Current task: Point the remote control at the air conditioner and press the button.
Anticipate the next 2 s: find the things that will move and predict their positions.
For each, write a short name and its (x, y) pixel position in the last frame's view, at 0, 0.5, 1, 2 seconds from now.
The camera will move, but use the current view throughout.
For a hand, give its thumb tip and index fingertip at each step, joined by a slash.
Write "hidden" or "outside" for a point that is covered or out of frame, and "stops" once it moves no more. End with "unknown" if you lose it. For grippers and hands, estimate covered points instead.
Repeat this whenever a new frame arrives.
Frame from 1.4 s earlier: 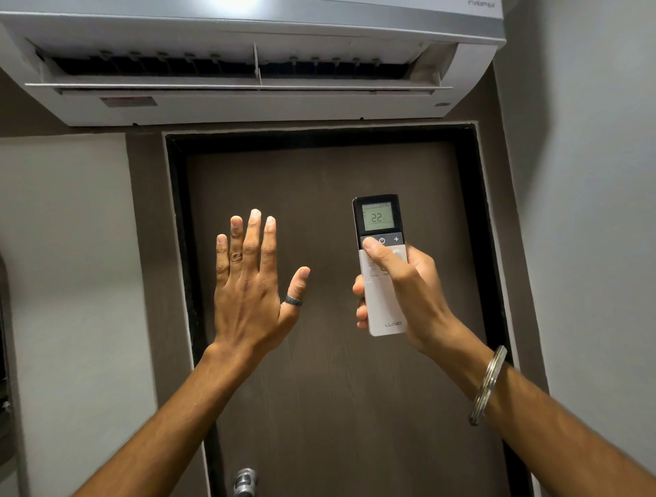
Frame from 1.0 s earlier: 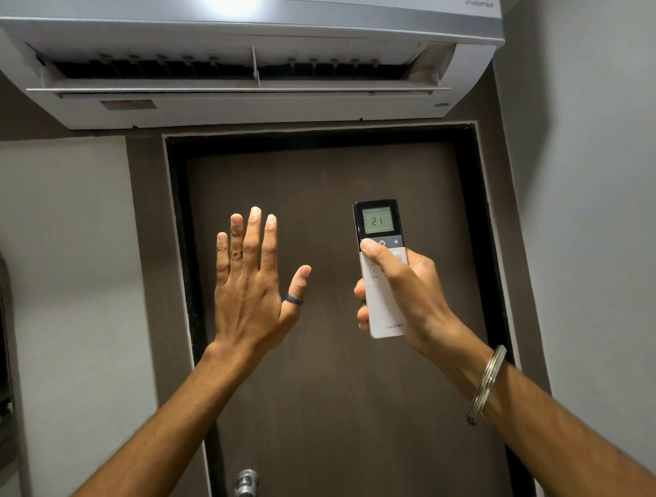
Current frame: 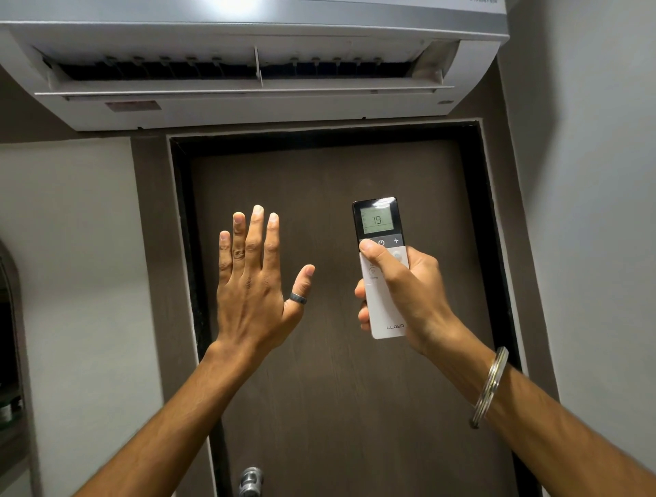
white and black AC remote control: (383, 266) (382, 266) (388, 260) (435, 368)
left hand: (306, 262)/(267, 213) (304, 262)/(265, 213) (315, 252)/(275, 203) (380, 374)/(340, 318)
right hand: (362, 240)/(371, 264) (362, 238)/(368, 261) (370, 233)/(374, 256) (412, 363)/(437, 344)

